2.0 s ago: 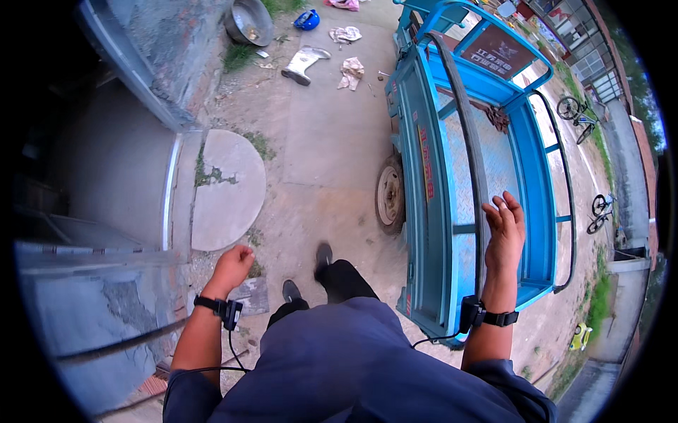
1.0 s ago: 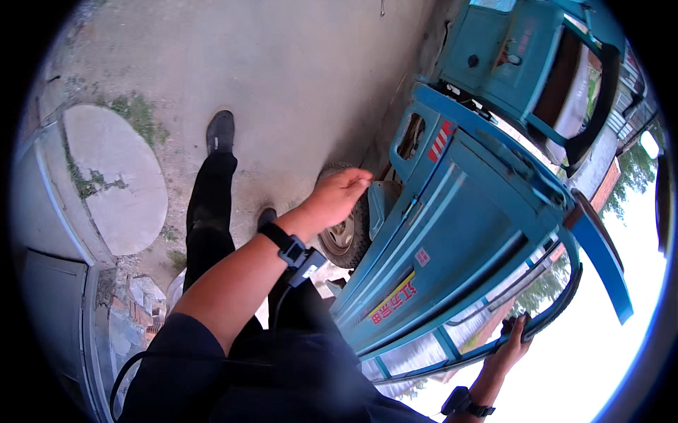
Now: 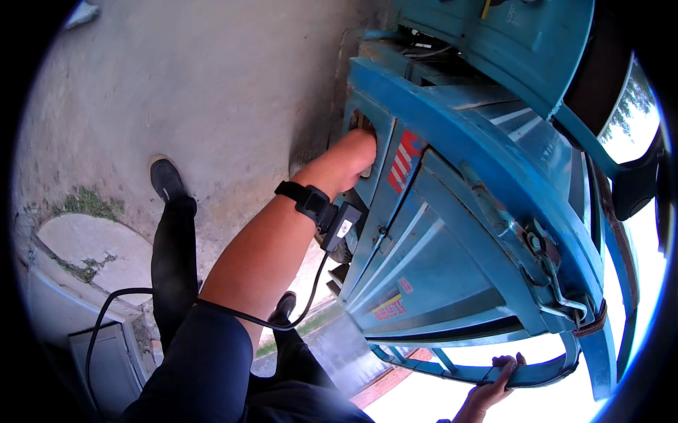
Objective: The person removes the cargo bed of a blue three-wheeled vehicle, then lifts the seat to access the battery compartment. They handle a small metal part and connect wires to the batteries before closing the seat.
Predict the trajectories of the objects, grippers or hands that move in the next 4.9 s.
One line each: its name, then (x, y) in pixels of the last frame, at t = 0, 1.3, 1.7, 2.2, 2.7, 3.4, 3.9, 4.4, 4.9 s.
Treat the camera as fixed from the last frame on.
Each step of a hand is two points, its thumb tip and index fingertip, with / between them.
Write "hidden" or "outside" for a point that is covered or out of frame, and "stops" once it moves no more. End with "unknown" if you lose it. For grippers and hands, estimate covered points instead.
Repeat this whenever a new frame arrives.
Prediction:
blue cargo bed: (466, 243) (452, 250) (452, 250) (448, 224) (466, 200) (453, 224) (423, 227) (416, 240) (425, 238)
left hand: (392, 132)/(400, 142) (391, 120)/(402, 137) (372, 123)/(383, 134) (350, 116)/(366, 123) (333, 74)/(340, 78) (331, 58)/(339, 67) (330, 87)/(347, 91) (383, 224)/(406, 194) (449, 338)/(464, 296)
right hand: (517, 359)/(521, 352) (509, 362)/(514, 356) (507, 363)/(514, 354) (470, 360)/(495, 352) (455, 378)/(482, 357) (463, 383)/(488, 368) (390, 341)/(399, 349) (397, 339)/(399, 341) (396, 331)/(395, 329)

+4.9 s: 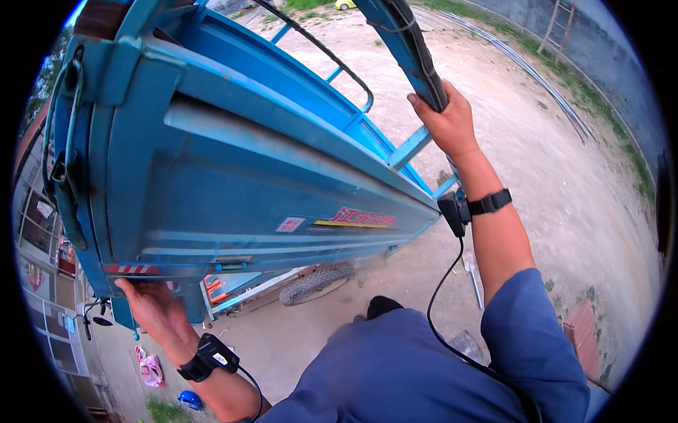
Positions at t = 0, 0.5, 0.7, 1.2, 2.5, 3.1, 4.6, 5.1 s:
blue cargo bed: (260, 169) (255, 149) (243, 161) (233, 179) (277, 168) (383, 87) (207, 240) (207, 240)
left hand: (118, 280)/(129, 258) (83, 266)/(94, 245) (75, 267)/(86, 253) (76, 262)/(81, 248) (101, 160)/(117, 136) outside/(305, 23) (334, 366)/(330, 363) (294, 385)/(294, 385)
right hand: (412, 97)/(422, 92) (437, 92)/(445, 87) (441, 106)/(442, 96) (444, 119)/(443, 107) (505, 92)/(477, 99) (524, 87)/(500, 83) (498, 149)/(495, 159) (357, 289)/(364, 291)

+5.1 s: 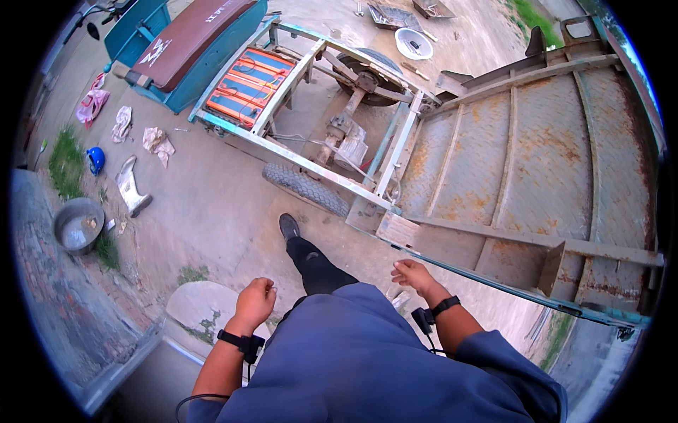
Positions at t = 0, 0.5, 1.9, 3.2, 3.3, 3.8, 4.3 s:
left hand: (273, 290)/(269, 286) (204, 217)/(203, 215) (201, 139)/(199, 141) (195, 144)/(195, 147) (195, 146)/(195, 149) (178, 168)/(178, 172) (162, 231)/(164, 236)
right hand: (396, 264)/(394, 266) (325, 195)/(327, 202) (277, 170)/(279, 179) (266, 167)/(266, 176) (266, 167)/(266, 176) (212, 143)/(222, 126) (220, 145)/(225, 123)

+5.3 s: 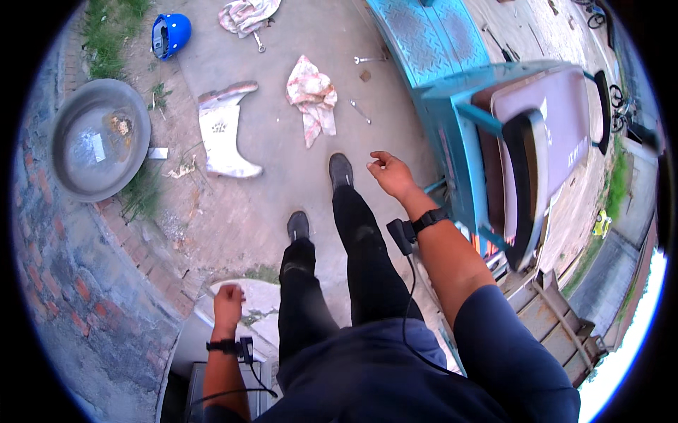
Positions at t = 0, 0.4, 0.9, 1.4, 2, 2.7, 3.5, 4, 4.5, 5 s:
small square ribbed pad with blue underside: (366, 75) (366, 75) (366, 78) (313, 88) (333, 156) (488, 317) (573, 161) (565, 114) stops
left hand: (238, 288)/(238, 289) (238, 284)/(239, 286) (213, 270)/(214, 274) (217, 218)/(219, 219) (282, 191)/(283, 169) (490, 313)/(496, 308) (578, 157)/(573, 149) (569, 110)/(567, 106) stops
right hand: (369, 166)/(373, 155) (367, 101)/(377, 90) (364, 82)/(374, 72) (321, 88)/(313, 89) (340, 156)/(324, 167) (486, 317)/(476, 313) (550, 257)/(544, 248) (549, 170)/(558, 166) (533, 137)/(535, 132) (535, 136)/(537, 131)

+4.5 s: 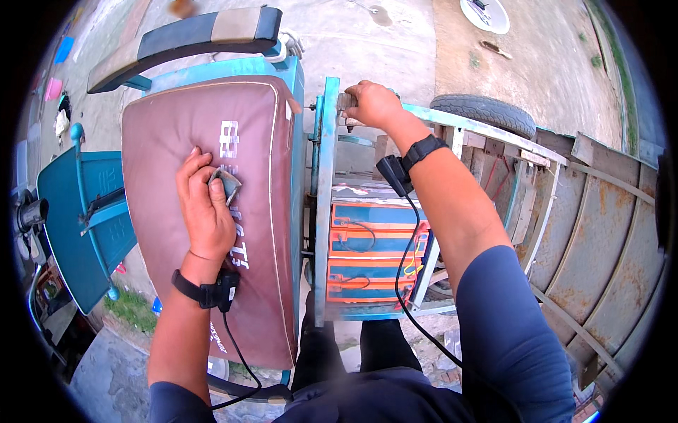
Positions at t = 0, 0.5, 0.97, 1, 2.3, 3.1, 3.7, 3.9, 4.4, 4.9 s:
small square ribbed pad with blue underside: (225, 184) (224, 184) (224, 182) (225, 181) (352, 339) (359, 346) (365, 363) (365, 358) (364, 345) (247, 271)
small square ribbed pad: (346, 100) (345, 101) (379, 181) (379, 191) (400, 349) (372, 342) (373, 354) (375, 363) (389, 355) (392, 326)
left hand: (213, 178)/(215, 170) (214, 179)/(215, 171) (213, 177)/(214, 170) (212, 177)/(214, 170) (348, 343)/(347, 327) (361, 354)/(360, 340) (366, 369)/(366, 356) (367, 370)/(369, 360) (364, 351)/(363, 337) (262, 277)/(242, 256)
right hand: (349, 114)/(352, 96) (346, 113)/(348, 94) (374, 185)/(372, 175) (376, 194)/(372, 183) (407, 349)/(399, 326) (371, 345)/(369, 333) (381, 354)/(374, 336) (381, 371)/(376, 342) (401, 354)/(382, 336) (395, 331)/(393, 300)

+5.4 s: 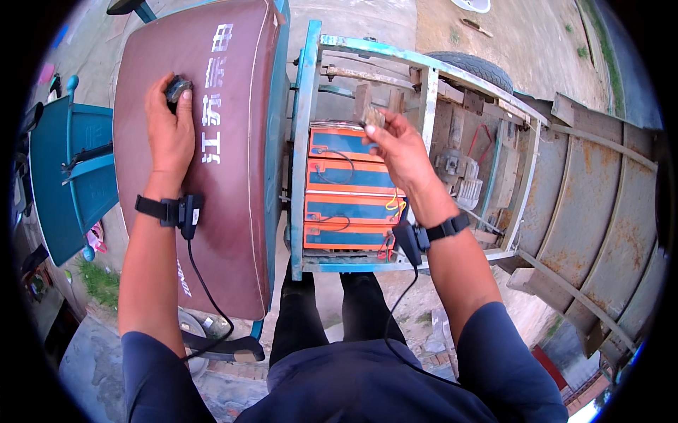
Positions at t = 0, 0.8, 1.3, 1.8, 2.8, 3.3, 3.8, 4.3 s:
small square ribbed pad: (373, 117) (339, 44) stops
right hand: (368, 128)/(371, 111) (337, 54)/(343, 38) (335, 53)/(342, 37) (334, 52)/(337, 37) (328, 54)/(331, 38) (329, 52)/(333, 38) (329, 53)/(334, 38) (338, 54)/(339, 36)

